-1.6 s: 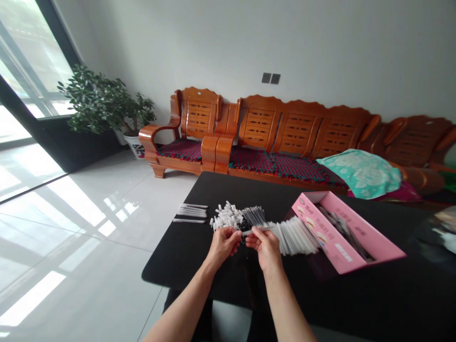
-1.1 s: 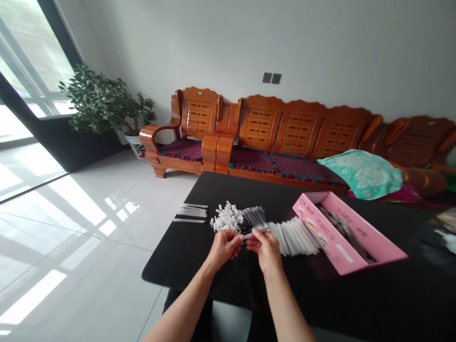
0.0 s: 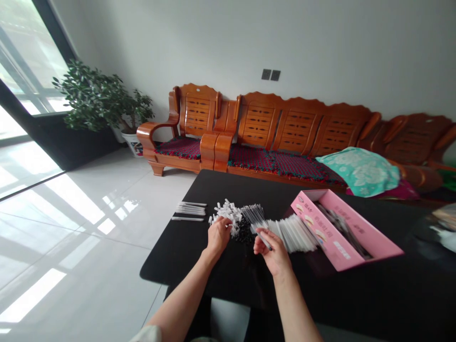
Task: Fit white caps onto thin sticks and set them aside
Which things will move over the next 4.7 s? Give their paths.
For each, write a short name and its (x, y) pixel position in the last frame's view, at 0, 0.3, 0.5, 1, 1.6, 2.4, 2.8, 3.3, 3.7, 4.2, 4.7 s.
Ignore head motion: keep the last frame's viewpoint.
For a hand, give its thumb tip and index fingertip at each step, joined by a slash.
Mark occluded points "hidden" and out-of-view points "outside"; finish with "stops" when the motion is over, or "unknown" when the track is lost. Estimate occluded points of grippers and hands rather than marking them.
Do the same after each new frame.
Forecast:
translucent white pen barrel: (263, 238) (264, 238) (264, 238) (262, 240) (246, 229) (250, 226) (244, 227) (242, 228) (233, 225) (224, 221) (190, 222)
white pen cap: hidden hidden hidden (234, 212) (230, 219) (232, 224) (233, 225) (233, 228) (226, 224) (218, 220) hidden
left hand: (230, 226)/(233, 226) (235, 221)/(236, 221) (238, 224)/(237, 225) (234, 217)/(238, 212) (230, 222)/(230, 212) (235, 225)/(235, 223) (232, 223)/(230, 223) (234, 223)/(234, 225) (227, 219)/(229, 223) (220, 216)/(222, 219) (187, 219)/(186, 222)
right hand: (261, 231)/(258, 229) (263, 232)/(260, 230) (263, 233)/(260, 230) (261, 234)/(258, 231) (254, 226)/(249, 224) (260, 226)/(258, 224) (256, 226)/(254, 225) (254, 226)/(251, 225) (246, 219)/(244, 220) (236, 215)/(235, 217) (234, 228)/(233, 227)

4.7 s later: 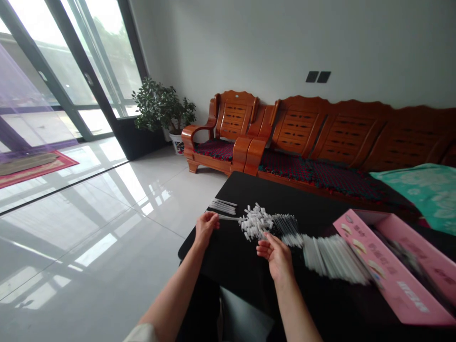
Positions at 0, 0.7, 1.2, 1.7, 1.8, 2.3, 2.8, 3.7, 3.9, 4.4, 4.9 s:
translucent white pen barrel: hidden hidden (306, 247) (303, 242) (304, 243) (307, 246) (309, 247) (308, 246) (309, 246) (296, 237) (288, 234)
thin dark pen refill: hidden hidden hidden hidden hidden hidden hidden hidden (289, 224) (259, 223) (263, 229)
left hand: (221, 215)/(219, 218) (217, 213)/(214, 213) (238, 224)/(239, 224) (274, 238)/(277, 240) (282, 237)/(284, 240) (289, 241)/(285, 242) (292, 240)/(289, 243) (291, 239)/(289, 242) (288, 233)/(288, 236) (251, 221)/(246, 220) (253, 225)/(247, 225)
right hand: (266, 234)/(265, 233) (307, 253)/(308, 255) (309, 252)/(310, 254) (299, 240)/(300, 249) (299, 240)/(300, 248) (305, 243)/(305, 250) (307, 243)/(307, 250) (307, 243)/(307, 250) (308, 243)/(308, 249) (296, 235)/(296, 235) (288, 233)/(288, 233)

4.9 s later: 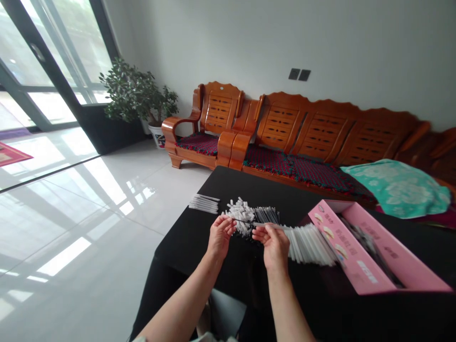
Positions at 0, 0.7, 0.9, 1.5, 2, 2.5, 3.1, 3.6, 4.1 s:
left hand: (233, 219)/(228, 219) (234, 231)/(236, 229) (239, 238)/(242, 239) (242, 227)/(242, 225) (241, 226)/(240, 227) (242, 226)/(241, 228) (246, 227)/(242, 222) (247, 228)/(243, 228) (244, 225)/(243, 228)
right hand: (267, 224)/(267, 224) (279, 225)/(279, 223) (278, 226)/(278, 225) (263, 227)/(261, 224) (257, 225)/(256, 224) (257, 225)/(257, 225) (259, 224)/(258, 227) stops

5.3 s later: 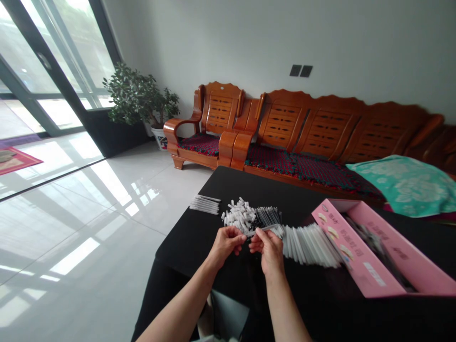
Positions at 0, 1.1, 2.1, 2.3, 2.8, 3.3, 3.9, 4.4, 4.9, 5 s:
translucent white pen barrel: (260, 231) (267, 240) (255, 241) (252, 241) (245, 236) (242, 234) (215, 220) (198, 211) stops
white pen cap: hidden (237, 223) (233, 217) (232, 217) (234, 222) (235, 223) (206, 214) (188, 209) hidden hidden
left hand: (247, 234)/(242, 239) (239, 227)/(239, 222) (235, 215)/(234, 216) (234, 215)/(234, 217) (237, 216)/(236, 223) (237, 217)/(237, 222) unknown
right hand: (257, 227)/(257, 234) (263, 235)/(265, 239) (251, 238)/(249, 243) (248, 239)/(246, 246) (247, 238)/(244, 245) (248, 234)/(243, 243) (269, 244)/(266, 248) (285, 249)/(283, 252) (296, 243)/(299, 247) (296, 242)/(299, 246)

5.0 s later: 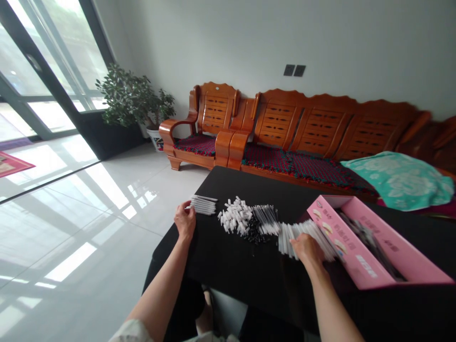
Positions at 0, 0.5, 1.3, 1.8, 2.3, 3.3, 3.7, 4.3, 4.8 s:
translucent white pen barrel: hidden hidden (302, 250) (284, 238) (250, 233) (257, 228) (260, 229) (274, 226) (278, 233)
thin dark pen refill: hidden hidden (267, 214) (246, 202) (222, 214) (233, 222) (243, 223) hidden hidden
left hand: (194, 207)/(193, 203) (256, 217)/(259, 215) (258, 212)/(260, 215) (251, 210)/(251, 208) (232, 220)/(231, 218) (236, 224)/(236, 222) (236, 218)/(238, 214) (234, 218)/(235, 213) (248, 236)/(253, 233)

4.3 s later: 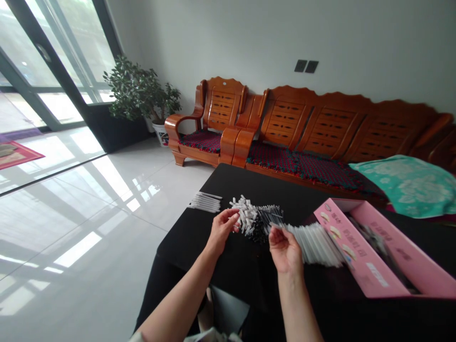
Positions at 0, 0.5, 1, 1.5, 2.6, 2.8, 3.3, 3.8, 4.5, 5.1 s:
translucent white pen barrel: (281, 228) (284, 235) (282, 234) (271, 229) (269, 229) (269, 229) (268, 231) stops
left hand: (241, 218)/(241, 212) (253, 236)/(258, 234) (254, 229)/(256, 226) (252, 228)/(252, 228) (253, 227)/(253, 228) (253, 226)/(252, 229) (255, 231)/(252, 228) (251, 225)/(251, 232) (255, 231)/(250, 233) (253, 227)/(250, 235)
right hand: (279, 230)/(280, 228) (286, 237)/(289, 235) (281, 236)/(282, 235) (272, 230)/(274, 229) (269, 230)/(272, 229) (269, 230)/(272, 229) (268, 230)/(270, 230) stops

